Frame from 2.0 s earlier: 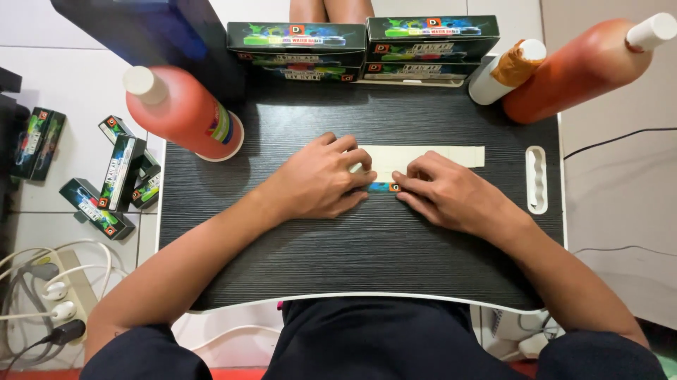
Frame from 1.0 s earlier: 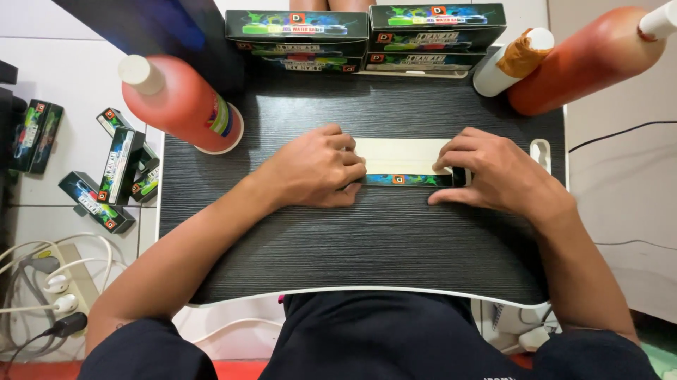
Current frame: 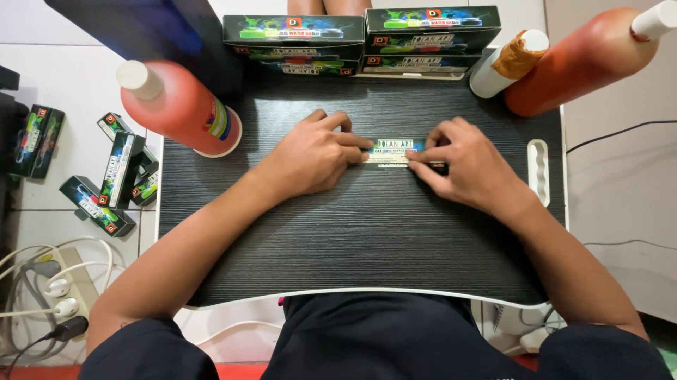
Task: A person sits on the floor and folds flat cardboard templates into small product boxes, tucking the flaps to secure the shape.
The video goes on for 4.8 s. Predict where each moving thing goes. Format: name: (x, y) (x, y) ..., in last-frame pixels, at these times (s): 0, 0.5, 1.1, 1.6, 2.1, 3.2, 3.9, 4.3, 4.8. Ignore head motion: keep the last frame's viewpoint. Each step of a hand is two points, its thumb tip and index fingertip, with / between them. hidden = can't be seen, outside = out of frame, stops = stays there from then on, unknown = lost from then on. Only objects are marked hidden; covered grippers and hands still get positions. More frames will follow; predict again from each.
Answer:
printed cardboard box template: (394, 152) (393, 149) (392, 160) (391, 162) (391, 165) (387, 192) stops
left hand: (358, 150)/(359, 160) (353, 162)/(352, 151) (357, 134)/(346, 138) (357, 142)/(356, 138) (362, 186)/(353, 158) (387, 200)/(381, 164) (385, 193)/(397, 140) (386, 198)/(395, 125) (385, 192)/(390, 138)
right hand: (416, 164)/(419, 161) (422, 164)/(425, 144) (429, 140)/(428, 138) (421, 144)/(421, 143) (412, 177)/(417, 145) (395, 199)/(414, 116) (396, 200)/(411, 111) (398, 206)/(406, 119) (395, 187)/(404, 156)

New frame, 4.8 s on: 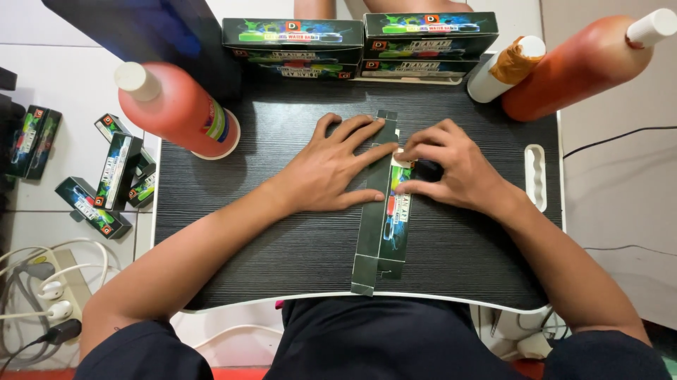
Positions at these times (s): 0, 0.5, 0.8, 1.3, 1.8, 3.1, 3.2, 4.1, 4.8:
printed cardboard box template: (386, 201) (387, 201) (387, 203) (389, 201) (388, 203) (385, 216) (385, 218) (395, 219) (399, 220)
left hand: (385, 198)/(391, 144) (386, 199)/(393, 146) (386, 199)/(394, 144) (388, 202)/(393, 129) (387, 204)/(388, 109) (383, 169)/(385, 109) (383, 168)/(386, 110) (379, 170)/(379, 157) (384, 187)/(379, 170)
right hand: (395, 193)/(404, 162) (405, 156)/(411, 158) (415, 155)/(427, 160) (405, 184)/(426, 181) (401, 184)/(402, 146) (391, 187)/(397, 129) (396, 172)/(399, 141) (402, 160)/(407, 152) (386, 200)/(397, 157)

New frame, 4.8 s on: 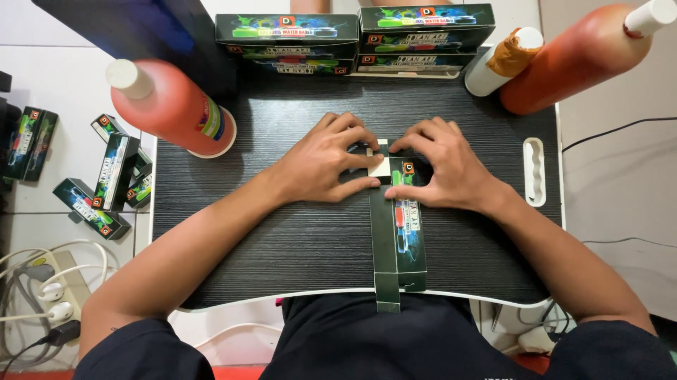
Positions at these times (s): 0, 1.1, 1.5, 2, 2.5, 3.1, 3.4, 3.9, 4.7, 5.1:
printed cardboard box template: (396, 215) (396, 208) (392, 210) (392, 209) (395, 208) (395, 207) (391, 195) (388, 166) (381, 181) (382, 184)
left hand: (380, 183)/(375, 166) (375, 168)/(363, 156) (371, 171)/(360, 160) (368, 172)/(360, 155) (370, 184)/(370, 137) (370, 183)/(378, 147) (368, 170)/(375, 133) (317, 163)/(312, 161) (377, 200)/(385, 162) (381, 194)/(383, 166)
right hand: (382, 195)/(393, 152) (383, 170)/(391, 158) (385, 172)/(394, 159) (383, 174)/(395, 158) (387, 160)/(395, 146) (390, 159)/(404, 154) (391, 265)/(395, 220) (437, 196)/(418, 187) (395, 171)/(403, 119) (397, 176)/(416, 102)

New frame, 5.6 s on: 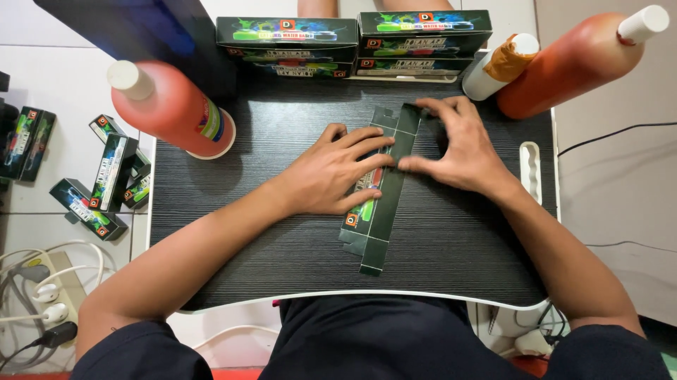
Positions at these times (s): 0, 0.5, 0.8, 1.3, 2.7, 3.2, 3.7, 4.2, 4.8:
left hand: (379, 192)/(390, 161) (386, 192)/(399, 154) (385, 191)/(395, 153) (381, 194)/(389, 145) (384, 188)/(382, 154) (383, 188)/(380, 153) (384, 185)/(386, 150) (381, 187)/(390, 151) (379, 189)/(394, 133)
right hand: (398, 171)/(419, 102) (420, 118)/(431, 117) (415, 120)/(427, 101) (400, 156)/(399, 151) (408, 150)/(408, 137) (407, 150)/(413, 136) (409, 150)/(411, 138) (407, 153)/(404, 140) (408, 145)/(412, 143)

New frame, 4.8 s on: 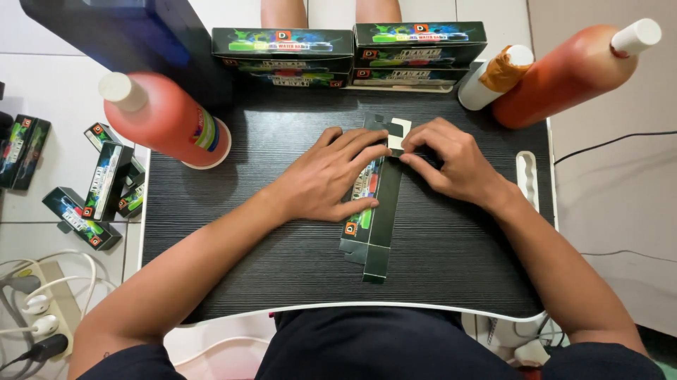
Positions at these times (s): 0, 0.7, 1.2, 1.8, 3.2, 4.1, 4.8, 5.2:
printed cardboard box template: (377, 197) (377, 194) (408, 207) (400, 205) (397, 200) (393, 197) (385, 210) (388, 209)
left hand: (375, 200)/(390, 144) (377, 178)/(379, 125) (394, 213)/(404, 162) (388, 199)/(370, 174) (372, 188)/(381, 167) (389, 193)/(389, 158) (404, 225)/(393, 195) (398, 227)/(386, 183)
right hand: (404, 155)/(408, 153) (414, 144)/(402, 142) (408, 161)/(424, 169) (416, 173)/(426, 161) (439, 167)/(425, 153) (418, 183)/(417, 158) (411, 194)/(413, 145) (401, 199)/(399, 137)

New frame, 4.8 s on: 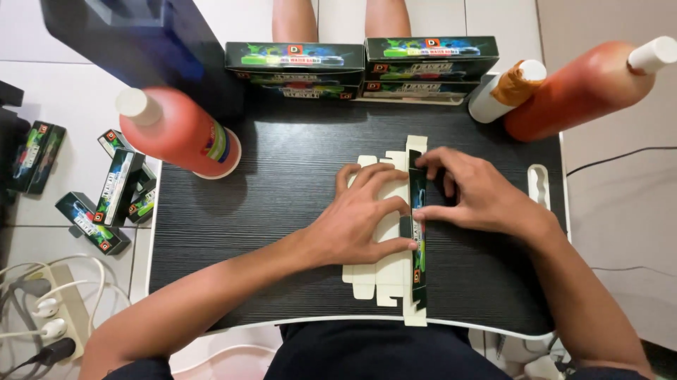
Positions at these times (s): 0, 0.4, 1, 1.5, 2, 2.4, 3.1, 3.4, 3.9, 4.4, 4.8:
printed cardboard box template: (395, 230) (397, 229) (398, 231) (394, 230) (395, 227) (395, 230) (396, 206) (392, 203) (401, 198) (410, 183) (416, 186)
left hand: (414, 246)/(403, 216) (408, 248)/(396, 204) (415, 259)/(406, 196) (409, 256)/(399, 197) (406, 226)/(396, 199) (403, 215)/(397, 199) (387, 200)/(382, 175) (383, 210)/(374, 180) (377, 190)/(380, 153) (381, 201)/(380, 180) (383, 213)/(388, 177)
right hand: (421, 215)/(423, 164) (411, 219)/(409, 156) (419, 186)/(417, 148) (426, 205)/(434, 206) (421, 257)/(428, 255) (412, 288)/(417, 286) (395, 234)/(410, 224) (392, 210)/(411, 195) (409, 206)/(415, 163) (450, 172)/(454, 164) (447, 186)/(449, 164)

